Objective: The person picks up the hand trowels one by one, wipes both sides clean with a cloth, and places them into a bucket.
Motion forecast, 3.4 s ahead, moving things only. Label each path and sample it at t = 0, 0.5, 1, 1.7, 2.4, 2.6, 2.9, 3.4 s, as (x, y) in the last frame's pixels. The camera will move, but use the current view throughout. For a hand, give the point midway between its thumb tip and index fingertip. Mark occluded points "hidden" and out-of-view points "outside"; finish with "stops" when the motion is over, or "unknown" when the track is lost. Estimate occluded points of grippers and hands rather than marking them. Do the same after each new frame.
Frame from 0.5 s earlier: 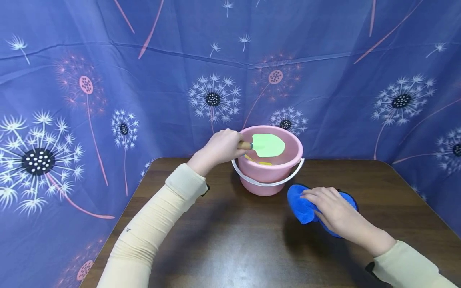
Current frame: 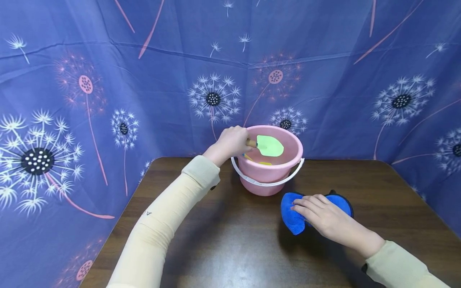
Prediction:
green hand trowel with wooden handle: (264, 146) (262, 152) (262, 159) (265, 162) stops
blue cloth: (314, 211) (310, 210) (309, 208) (327, 186) (327, 178) (325, 179) (324, 180) (318, 179)
left hand: (255, 148) (257, 149) (259, 156) (261, 159) stops
right hand: (303, 214) (300, 213) (300, 211) (313, 187) (314, 176) (312, 178) (312, 179) (314, 175)

